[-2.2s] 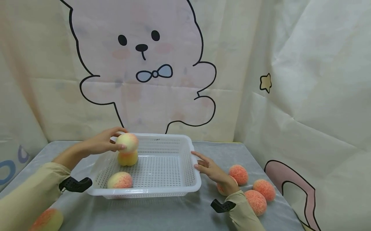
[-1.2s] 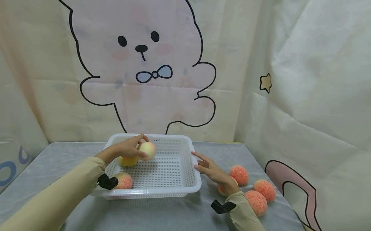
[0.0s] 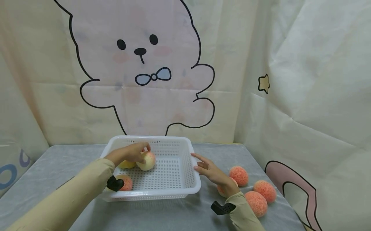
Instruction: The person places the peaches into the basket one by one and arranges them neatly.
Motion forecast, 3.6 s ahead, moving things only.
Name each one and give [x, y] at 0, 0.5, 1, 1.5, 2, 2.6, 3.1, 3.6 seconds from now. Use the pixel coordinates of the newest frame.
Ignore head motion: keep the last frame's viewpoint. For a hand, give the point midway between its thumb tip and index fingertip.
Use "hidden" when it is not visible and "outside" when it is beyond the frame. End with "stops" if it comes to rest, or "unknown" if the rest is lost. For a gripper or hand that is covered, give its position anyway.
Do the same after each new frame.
left hand: [149, 159] [151, 154] [145, 148] [138, 148] [128, 146] [113, 148] [96, 155] [76, 167]

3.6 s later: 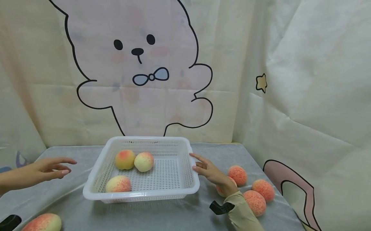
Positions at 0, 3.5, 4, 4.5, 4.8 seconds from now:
yellow and red speckled peach: [43, 224] hidden hidden hidden [70, 171]

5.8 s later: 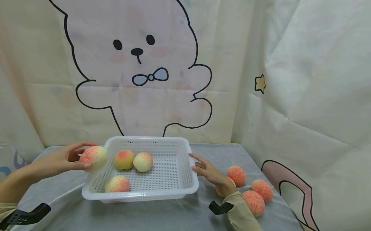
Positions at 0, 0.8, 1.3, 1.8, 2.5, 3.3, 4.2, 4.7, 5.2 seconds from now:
yellow and red speckled peach: [94, 158] [110, 157] [121, 158] [132, 162] [140, 170] [140, 178] [140, 183] stops
left hand: [94, 156] [112, 156] [123, 157] [135, 163] [144, 171] [145, 180] [142, 180] [134, 163] [106, 153]

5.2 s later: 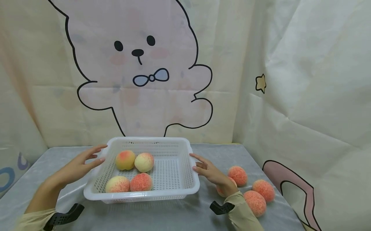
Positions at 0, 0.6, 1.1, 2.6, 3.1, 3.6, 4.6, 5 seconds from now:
red speckled peach: [225, 188] [225, 188] [225, 188] [225, 188] [225, 188] [225, 188] [226, 187] [221, 181]
left hand: [107, 153] [105, 162] stops
right hand: [193, 161] [194, 162] [194, 162] [217, 160] [220, 168] [220, 173] [229, 188] [223, 182]

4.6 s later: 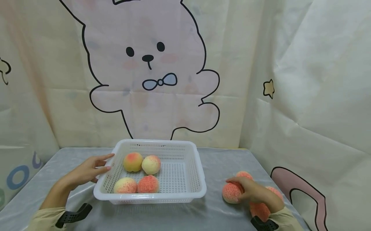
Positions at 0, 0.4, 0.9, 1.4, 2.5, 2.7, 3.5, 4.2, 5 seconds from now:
red speckled peach: [233, 192] [228, 186] [223, 177] [220, 166] [183, 158] [175, 163] [166, 171] [164, 177] [164, 176]
right hand: [235, 194] [229, 187] [224, 177] [221, 165] [185, 157] [176, 161] [166, 170] [164, 175] [166, 168]

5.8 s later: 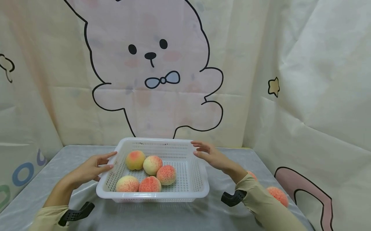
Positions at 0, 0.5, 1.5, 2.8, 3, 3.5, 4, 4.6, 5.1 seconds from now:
red speckled peach: [251, 177] [251, 177] [251, 177] [248, 181] [248, 181] [244, 170] [234, 165] [226, 159] [217, 154]
right hand: [195, 149] [214, 148] [238, 155] [248, 179] [249, 178] [244, 167] [235, 162] [228, 158] [218, 153]

